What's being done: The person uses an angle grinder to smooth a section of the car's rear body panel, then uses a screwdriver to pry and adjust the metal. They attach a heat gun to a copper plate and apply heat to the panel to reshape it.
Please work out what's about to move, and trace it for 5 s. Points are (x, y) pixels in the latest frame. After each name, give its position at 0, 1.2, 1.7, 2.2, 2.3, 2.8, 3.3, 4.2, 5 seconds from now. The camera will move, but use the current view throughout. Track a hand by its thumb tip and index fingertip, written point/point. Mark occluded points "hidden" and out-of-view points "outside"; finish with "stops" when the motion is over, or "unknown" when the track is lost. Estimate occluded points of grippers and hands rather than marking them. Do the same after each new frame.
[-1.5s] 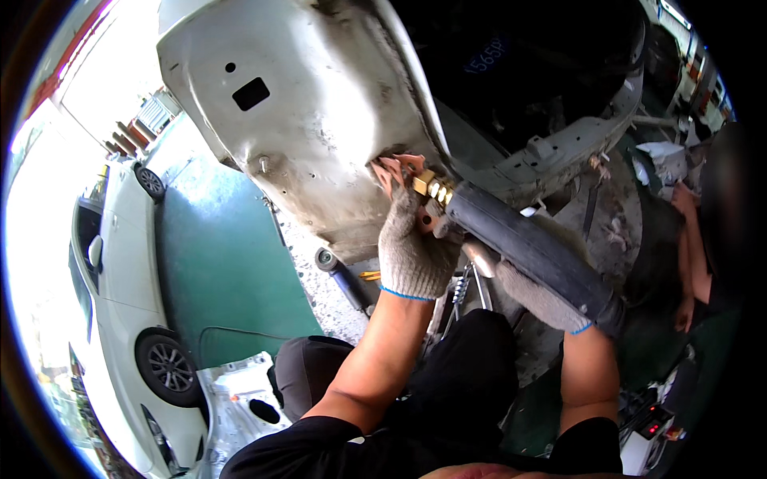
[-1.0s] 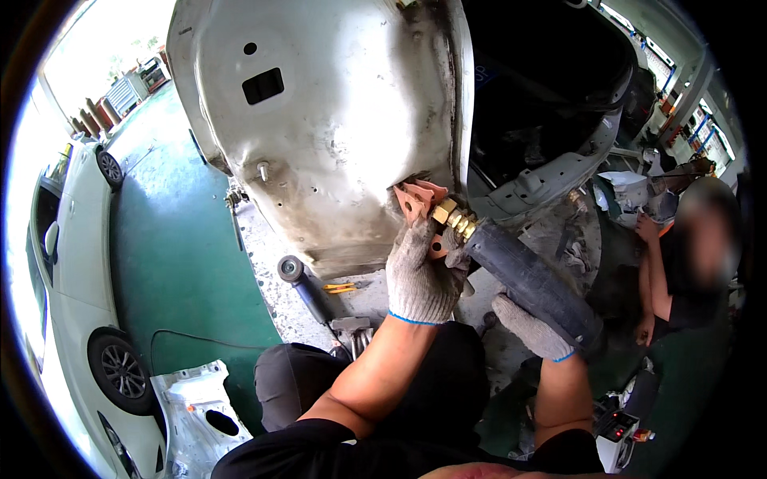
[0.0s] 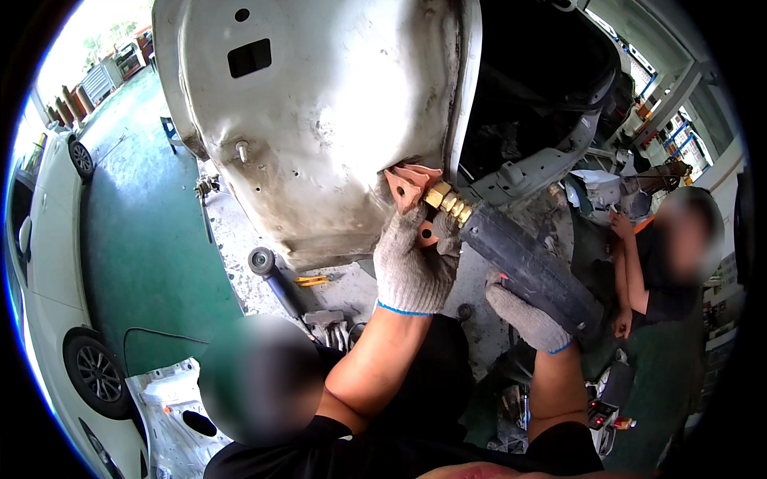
black spot welding gun with brass tip: (523, 263) (526, 267) (528, 260) (536, 251) (537, 253) (537, 248) (537, 258) (526, 283) (473, 296)
triangular copper pull tab: (427, 234) (428, 233) (427, 232) (430, 230) (431, 229) (430, 228) (437, 237) (451, 206) (425, 180)
left hand: (410, 209)/(420, 184) (410, 204)/(420, 182) (410, 194)/(422, 180) (414, 192)/(424, 177) (413, 194)/(424, 177) (419, 199)/(426, 175) (420, 207)/(436, 182) (438, 209)/(449, 178) (400, 204)/(424, 189)
right hand: (491, 297)/(498, 263) (490, 302)/(498, 268) (497, 298)/(499, 268) (507, 295)/(509, 264) (507, 296)/(510, 264) (505, 291)/(508, 258) (506, 299)/(512, 270) (487, 313)/(500, 280) (467, 318)/(494, 275)

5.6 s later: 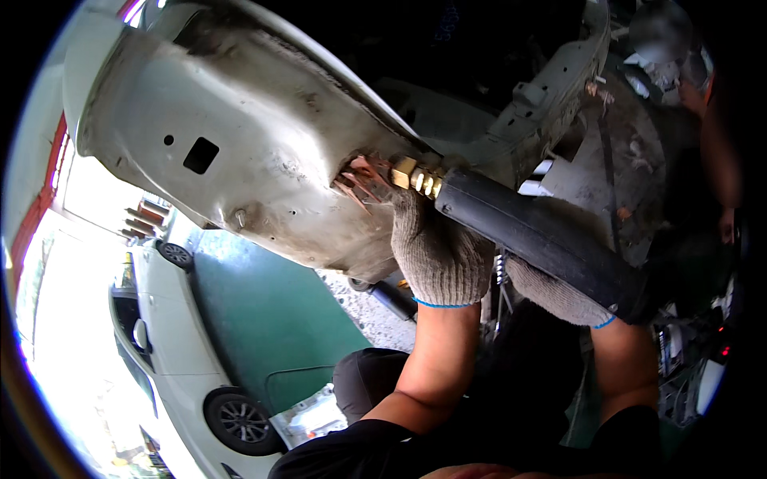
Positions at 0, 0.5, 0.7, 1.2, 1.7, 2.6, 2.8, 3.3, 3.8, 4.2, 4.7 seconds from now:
black spot welding gun with brass tip: (530, 237) (572, 231) (577, 232) (598, 223) (573, 218) (573, 209) (573, 203) (582, 198) (600, 209) (603, 212) (593, 208)
triangular copper pull tab: (379, 168) (389, 170) (395, 173) (423, 163) (367, 166) (373, 170) (356, 162) (372, 161) (384, 161) (380, 159) (367, 163)
left hand: (396, 188)/(423, 155) (429, 191)/(445, 162) (445, 195)/(454, 165) (478, 183)/(485, 160) (411, 186)/(425, 168) (401, 172)/(412, 154) (396, 171)/(412, 157) (415, 161)/(430, 161) (426, 185)/(432, 163) (415, 174)/(427, 154) (411, 157)/(428, 164)
right hand: (520, 274)/(523, 229) (558, 267)/(557, 228) (568, 268)/(563, 237) (561, 276)/(561, 229) (539, 272)/(538, 223) (540, 269)/(537, 231) (545, 267)/(544, 228) (549, 262)/(550, 218) (569, 269)/(567, 227) (582, 258)/(568, 223) (558, 272)/(561, 228)

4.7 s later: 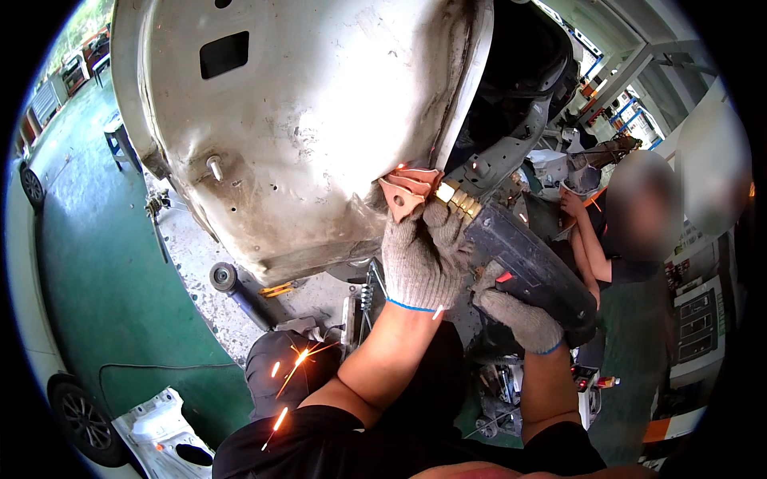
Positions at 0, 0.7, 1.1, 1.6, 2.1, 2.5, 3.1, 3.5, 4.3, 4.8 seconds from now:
black spot welding gun with brass tip: (523, 259) (513, 280) (416, 279) (395, 299) (383, 301) stops
long screwdriver with green and yellow handle: hidden hidden hidden hidden (374, 358) (370, 360) (456, 314) (449, 302) stops
flat steel bar: hidden hidden hidden (395, 354) (395, 354) (395, 354) (395, 354) (395, 354) (379, 368) (393, 371)
left hand: (408, 180)/(425, 193) (419, 227)/(430, 220) (381, 204)/(340, 160) (379, 211)/(391, 163) (289, 244)/(308, 225) (308, 246)/(321, 227) (297, 274)/(304, 251) (304, 284)/(309, 261) (307, 347)/(300, 328) (315, 332)/(311, 309)
right hand: (483, 299)/(490, 268) (488, 311)/(487, 293) (412, 299)/(413, 302) (399, 315)/(404, 310) (414, 347)/(416, 339) (377, 382)/(376, 375) (456, 320)/(458, 315) (437, 328)/(443, 321) (393, 378)/(393, 369) (394, 345)/(406, 322)

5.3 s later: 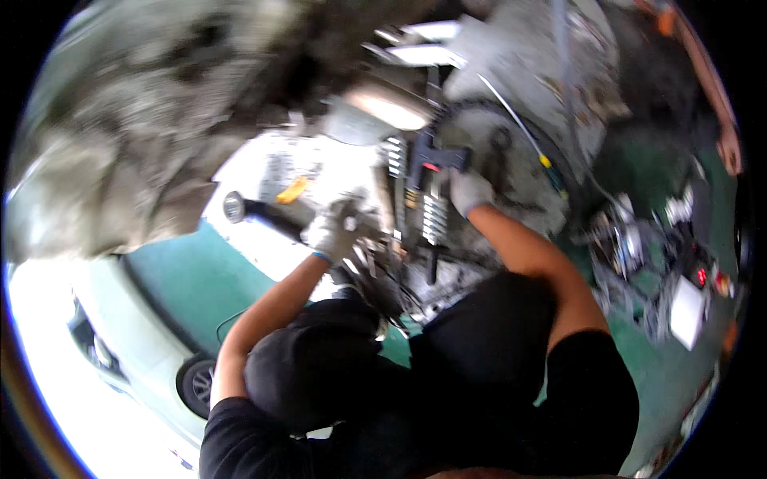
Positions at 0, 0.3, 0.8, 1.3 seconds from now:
thin metal rod with bent end: hidden (461, 190) (144, 174) hidden
left hand: (362, 225)/(351, 202) (359, 227)/(352, 213) (223, 289)/(245, 247) unknown
right hand: (451, 175)/(455, 180) (477, 209)/(477, 199) (293, 346)/(273, 300) unknown

